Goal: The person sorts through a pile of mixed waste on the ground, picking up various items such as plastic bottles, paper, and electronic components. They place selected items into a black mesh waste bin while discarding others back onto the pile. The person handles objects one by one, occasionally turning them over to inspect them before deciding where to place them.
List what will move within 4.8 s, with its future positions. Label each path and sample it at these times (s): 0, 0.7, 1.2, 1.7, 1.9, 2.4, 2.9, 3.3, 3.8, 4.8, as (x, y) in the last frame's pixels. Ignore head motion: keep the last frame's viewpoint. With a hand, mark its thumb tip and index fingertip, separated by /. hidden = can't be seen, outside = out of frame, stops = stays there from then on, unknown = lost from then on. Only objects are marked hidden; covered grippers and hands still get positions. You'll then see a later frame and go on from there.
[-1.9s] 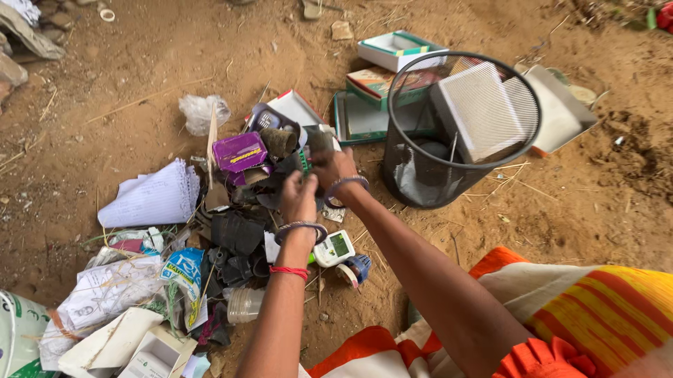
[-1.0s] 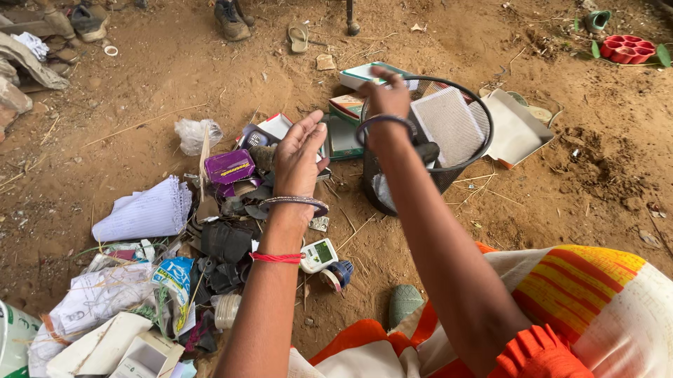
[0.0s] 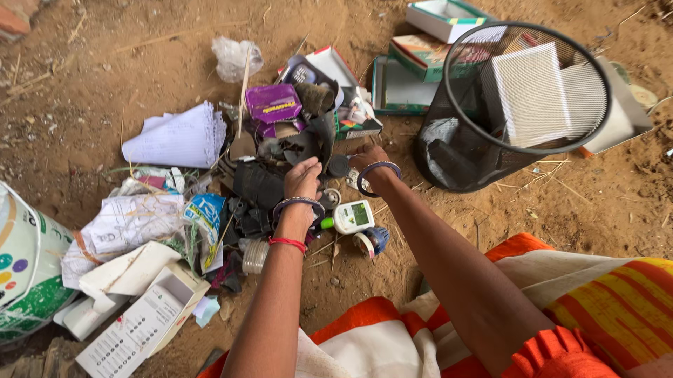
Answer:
black round cap: (338, 166) (335, 164) (336, 164) (332, 147) (327, 121) (403, 63) hidden hidden hidden hidden
left hand: (320, 165)/(318, 159) (318, 166)/(316, 162) (317, 165)/(317, 161) (311, 149)/(313, 149) (309, 134)/(308, 129) (376, 89)/(366, 68) (411, 104)/(405, 81) (378, 111)/(377, 95) (290, 180)/(289, 173) (281, 217)/(286, 219)
right hand: (351, 162)/(351, 155) (335, 179)/(340, 152) (331, 182)/(336, 157) (325, 162)/(346, 134) (316, 134)/(342, 112) (409, 55)/(407, 57) (515, 47)/(499, 47) (437, 56)/(428, 39) (302, 150)/(300, 154) (310, 224)/(316, 215)

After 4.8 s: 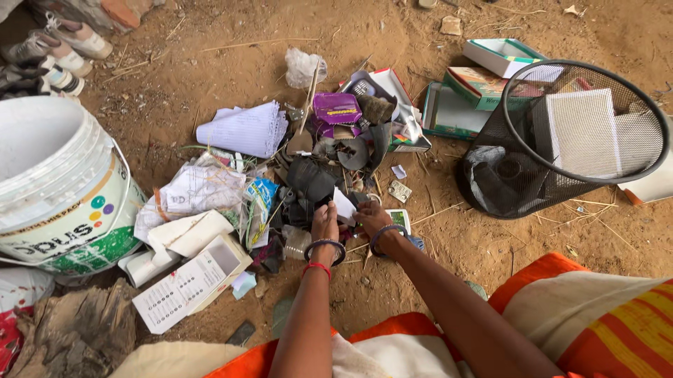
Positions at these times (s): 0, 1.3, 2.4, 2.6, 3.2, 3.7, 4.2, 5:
crumpled white-grey scrap: (343, 205) (352, 164) (555, 149) stops
left hand: (330, 201)/(331, 206) (323, 172)/(329, 177) (431, 116)/(435, 117) (387, 146)/(391, 148) (343, 197)/(346, 203) (340, 185)/(347, 193) (344, 183)/(351, 192) (334, 176)/(347, 186)
right hand: (354, 213)/(359, 207) (361, 181)/(373, 169) (500, 81)/(497, 80) (434, 109)/(429, 112) (364, 204)/(367, 199) (364, 199)/(369, 192) (362, 198)/(368, 191) (361, 191)/(369, 180)

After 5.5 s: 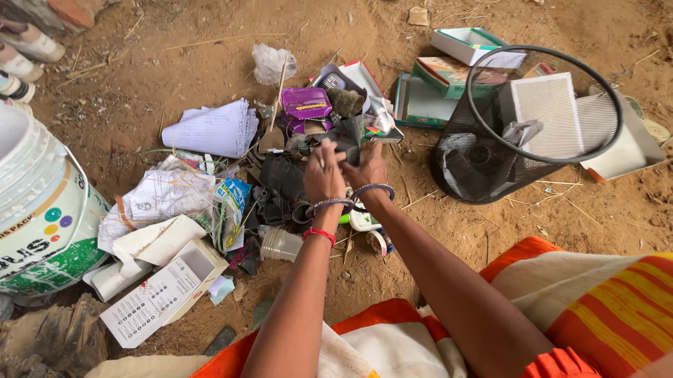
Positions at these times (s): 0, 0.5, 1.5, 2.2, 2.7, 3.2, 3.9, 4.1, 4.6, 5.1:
small black plastic box: (350, 153) (408, 84) hidden hidden hidden hidden hidden hidden hidden hidden
round cream socket ring: hidden (356, 194) (356, 194) (356, 194) (352, 188) (352, 184) (357, 180) (356, 173) (335, 147) (336, 131)
left hand: (323, 141)/(332, 145) (371, 95)/(370, 87) (401, 124)/(405, 119) (332, 187)/(333, 190) (339, 173)/(348, 181) (339, 170)/(344, 182) (341, 168)/(348, 182) (339, 165)/(346, 180) (320, 147)/(332, 155) (323, 131)/(327, 138)
right hand: (341, 162)/(365, 147) (417, 85)/(409, 107) (425, 89)/(423, 90) (363, 174)/(361, 179) (357, 182)/(355, 183) (354, 166)/(357, 176) (366, 158)/(358, 169) (369, 152)/(358, 162) (351, 119)/(336, 131) (347, 107)/(336, 112)

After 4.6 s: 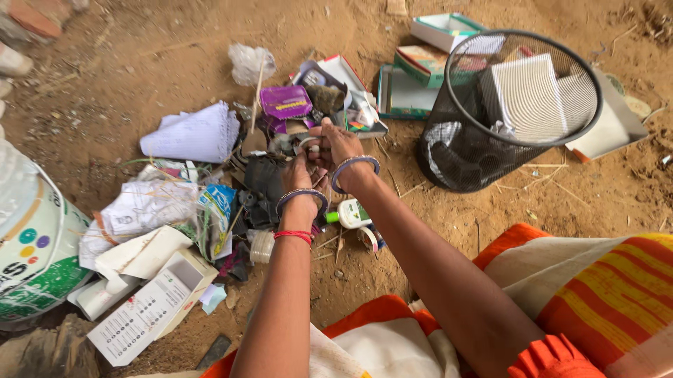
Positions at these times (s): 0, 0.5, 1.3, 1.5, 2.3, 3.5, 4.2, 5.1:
round cream socket ring: (312, 149) (309, 133) (304, 119) (312, 115) (505, 79) hidden hidden hidden
left hand: (298, 150)/(311, 157) (297, 133)/(302, 141) (289, 118)/(296, 125) (296, 111)/(301, 122) (409, 69)/(415, 70) (351, 164)/(350, 167) stops
right hand: (327, 118)/(313, 132) (319, 107)/(309, 113) (317, 111)/(317, 111) (324, 107)/(324, 106) (513, 65)/(503, 62) (376, 177)/(378, 172) (367, 185)/(360, 175) (366, 189)/(368, 184)

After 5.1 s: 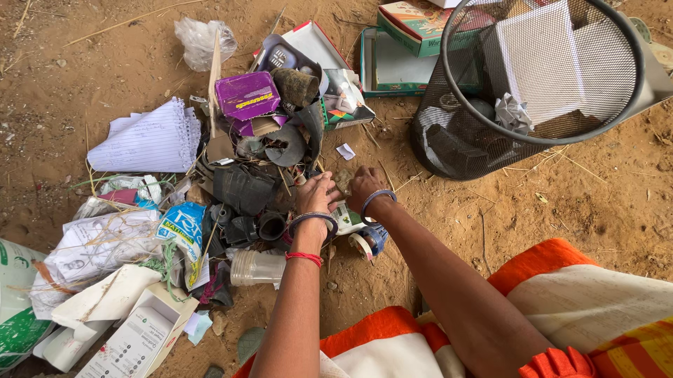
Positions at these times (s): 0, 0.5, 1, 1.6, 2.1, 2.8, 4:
small square electrical plate: (345, 178) (341, 183) (330, 168) (305, 134) (368, 53) (485, 31) hidden
left hand: (327, 173)/(329, 174) (323, 175)/(325, 173) (299, 163)/(306, 157) (282, 159)/(288, 145) (362, 141)/(369, 120) (463, 127)/(469, 109) (354, 168)/(359, 164)
right hand: (350, 200)/(352, 192) (347, 197)/(344, 192) (336, 177)/(344, 180) (316, 164)/(312, 154) (378, 95)/(379, 76) (483, 65)/(486, 52) (369, 163)/(373, 153)

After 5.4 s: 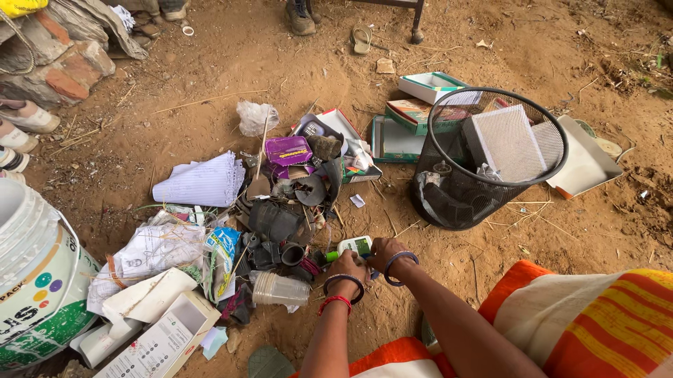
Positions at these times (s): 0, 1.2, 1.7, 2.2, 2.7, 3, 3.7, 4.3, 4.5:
blue slotted plastic cup: (374, 270) (357, 239) (356, 239) (435, 78) (495, 89) hidden hidden hidden hidden
white and orange bulb base: hidden (331, 242) (331, 242) (353, 177) (384, 130) (366, 132) (353, 140) (507, 119) hidden
left hand: (365, 262)/(354, 254) (319, 235)/(323, 246) (319, 235)/(324, 248) (330, 176)/(345, 183) (354, 126)/(366, 132) (342, 130)/(347, 137) (352, 149)/(325, 129) (342, 142)/(334, 131) (345, 146)/(339, 134)
right hand: (367, 259)/(375, 251) (367, 242)/(371, 232) (365, 241)/(369, 232) (439, 103)/(435, 107) (486, 97)/(476, 97) (439, 89)/(411, 98) (363, 130)/(357, 123) (507, 119)/(490, 112) (465, 103)/(451, 102)

